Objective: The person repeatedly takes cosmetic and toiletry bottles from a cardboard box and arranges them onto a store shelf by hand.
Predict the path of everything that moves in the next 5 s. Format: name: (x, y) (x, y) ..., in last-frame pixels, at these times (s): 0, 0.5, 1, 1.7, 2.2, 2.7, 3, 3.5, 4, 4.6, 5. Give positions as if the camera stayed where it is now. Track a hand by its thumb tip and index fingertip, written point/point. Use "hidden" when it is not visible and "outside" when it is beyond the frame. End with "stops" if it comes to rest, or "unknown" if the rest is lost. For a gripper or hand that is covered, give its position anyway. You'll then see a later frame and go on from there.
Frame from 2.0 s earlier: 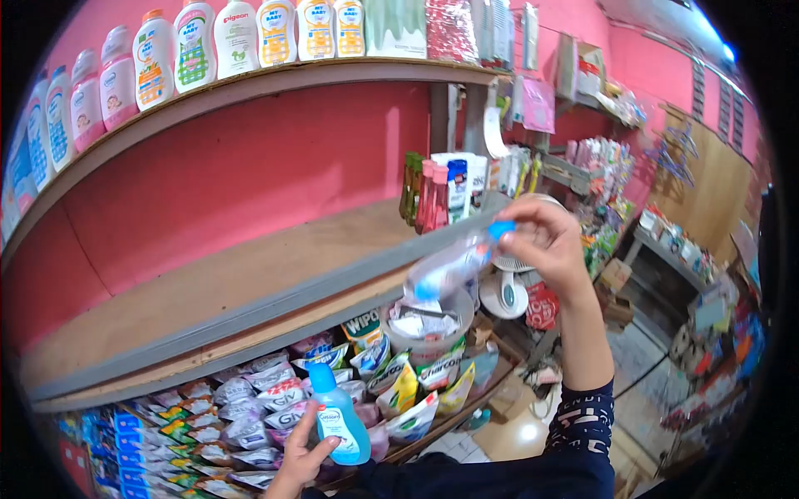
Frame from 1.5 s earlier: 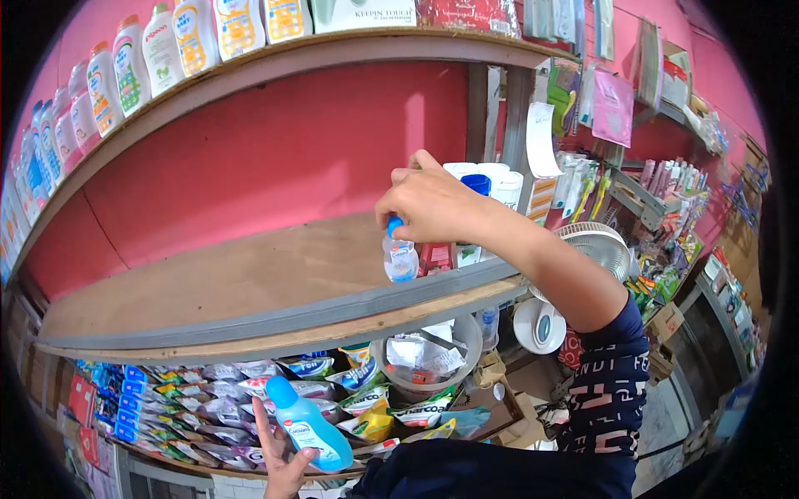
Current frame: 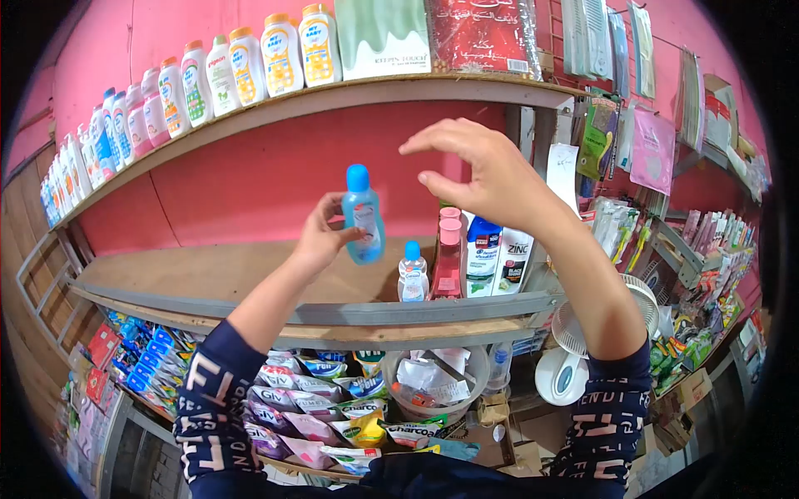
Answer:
blue bottle with blue cap: (362, 217) (414, 240) (413, 243) (412, 244) (397, 254) stops
left hand: (363, 232)/(353, 201) (403, 257)/(406, 234) (402, 261)/(407, 239) (399, 269)/(408, 238) (254, 352)/(245, 313) unknown
right hand: (430, 179)/(416, 151) (503, 204)/(489, 188) (488, 205)/(469, 188) (488, 209)/(460, 191) (375, 319)/(334, 305) (152, 451)/(146, 444) (104, 474)/(98, 471) unknown

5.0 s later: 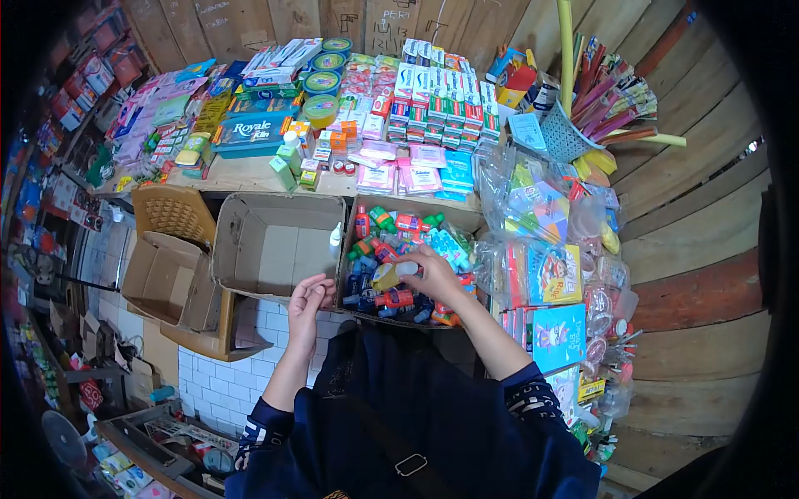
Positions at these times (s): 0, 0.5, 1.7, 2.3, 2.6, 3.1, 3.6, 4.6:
yellow bottle with white cap: (392, 274) (329, 298) (327, 381) (307, 416) (256, 461) outside outside hidden
small red bottle: (386, 253) (386, 253) (412, 250) (344, 350) (264, 445) (184, 488) outside outside
left hand: (321, 288)/(321, 275) (320, 292)/(333, 283) (320, 387)/(323, 372) (305, 428)/(300, 403) (250, 474)/(255, 449) outside (143, 498)/outside outside
right hand: (403, 280)/(401, 262) (380, 252)/(378, 231) (420, 240)/(409, 220) (322, 324)/(307, 335) (235, 440)/(232, 441) outside outside unknown

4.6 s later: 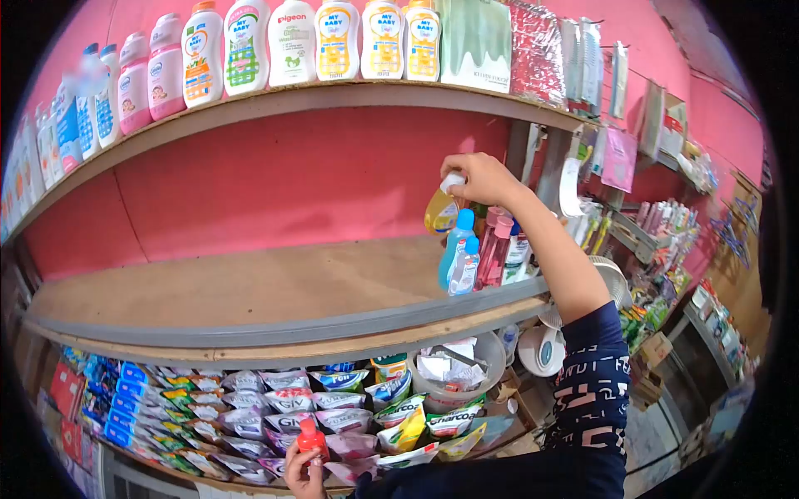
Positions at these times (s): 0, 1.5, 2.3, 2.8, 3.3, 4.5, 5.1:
yellow bottle with white cap: (443, 207) (443, 245) stops
small red bottle: (311, 443) (329, 471) (433, 394) (439, 281) (440, 283) (441, 281) (428, 310)
left hand: (317, 460)/(316, 449) (354, 488)/(341, 478) (435, 416)/(422, 408) (412, 439)/(398, 420) (405, 445)/(393, 428) (404, 444)/(394, 430) (339, 495)/(327, 479)
right hand: (452, 191)/(450, 177) (453, 219)/(445, 218) (451, 383)/(431, 376) (443, 272)/(436, 269) (447, 280)/(438, 273) (445, 280)/(435, 275) (427, 251)/(401, 225)

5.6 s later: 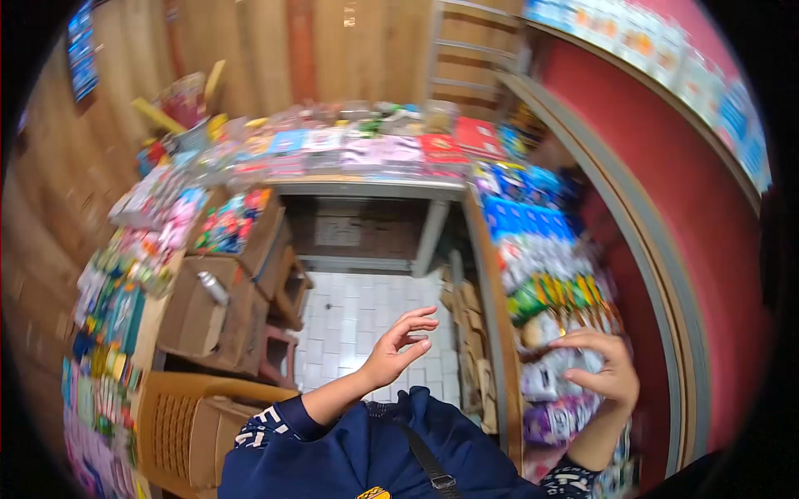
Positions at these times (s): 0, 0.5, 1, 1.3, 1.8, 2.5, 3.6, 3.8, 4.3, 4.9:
small orange bottle: hidden (263, 200) (263, 200) (263, 200) (243, 184) (211, 226) (322, 269) (384, 343) (531, 420) (556, 498)
small red bottle: hidden (230, 221) (230, 221) (230, 221) (230, 221) (230, 223) (297, 246) (353, 328) (527, 439) outside
left hand: (428, 346)/(436, 325) (284, 267)/(281, 253) (285, 200)/(279, 194) (266, 198)/(259, 193) (239, 196)/(230, 198) (223, 214)/(212, 221) (317, 246)/(299, 259) (368, 321)/(352, 339) (515, 424)/(514, 440) outside
right hand: (563, 379)/(563, 346) (363, 234)/(352, 228) (292, 173)/(287, 174) (267, 194)/(263, 189) (245, 180)/(242, 179) (234, 218)/(223, 217) (313, 235)/(290, 247) (346, 316)/(330, 346) (523, 454)/(531, 458) outside

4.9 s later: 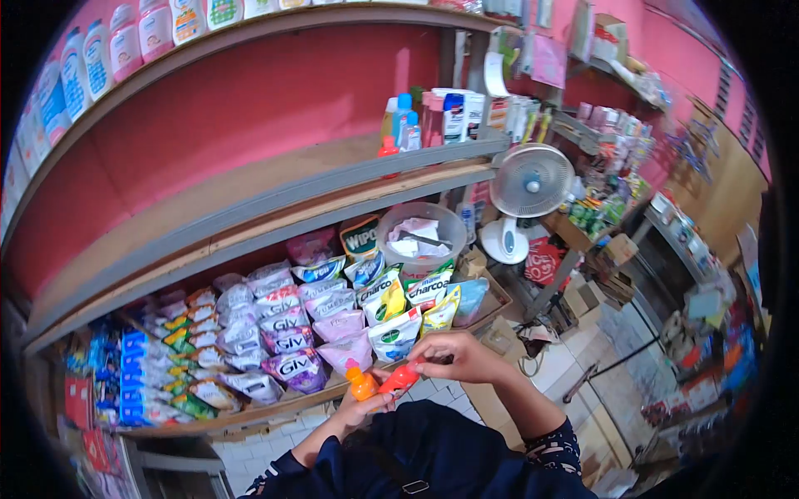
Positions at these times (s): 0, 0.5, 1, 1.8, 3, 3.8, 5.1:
small orange bottle: (361, 383) (371, 354) (352, 309) (353, 299) (354, 250) (365, 151) (369, 152)
small red bottle: (399, 379) (410, 328) (385, 96) (376, 137) (361, 134) hidden hidden
left hand: (390, 397)/(391, 378) (402, 356)/(397, 342) (339, 308)/(367, 302) (342, 294)/(367, 297) (311, 244)/(385, 256) (333, 292)/(368, 286) (389, 310)/(402, 297)
right hand: (421, 372)/(413, 362) (428, 320)/(421, 313) (414, 92)/(409, 81) (382, 127)/(377, 125) (354, 222)/(343, 221) (373, 143)/(365, 141) (382, 117)/(362, 108)

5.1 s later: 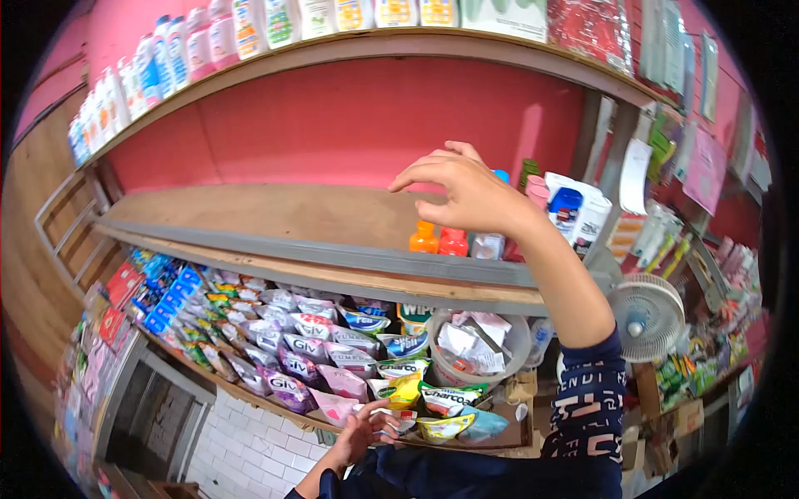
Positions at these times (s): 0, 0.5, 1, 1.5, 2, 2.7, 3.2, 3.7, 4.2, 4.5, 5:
left hand: (349, 412)/(388, 402) (268, 451)/(307, 433) (133, 477)/(141, 463) (96, 441)/(101, 433) (84, 448)/(87, 445) unknown
right hand: (425, 209)/(404, 188) (258, 414)/(234, 407) (148, 466)/(143, 465) (105, 419)/(105, 422) (96, 447)/(99, 452) (114, 491)/(114, 498) unknown

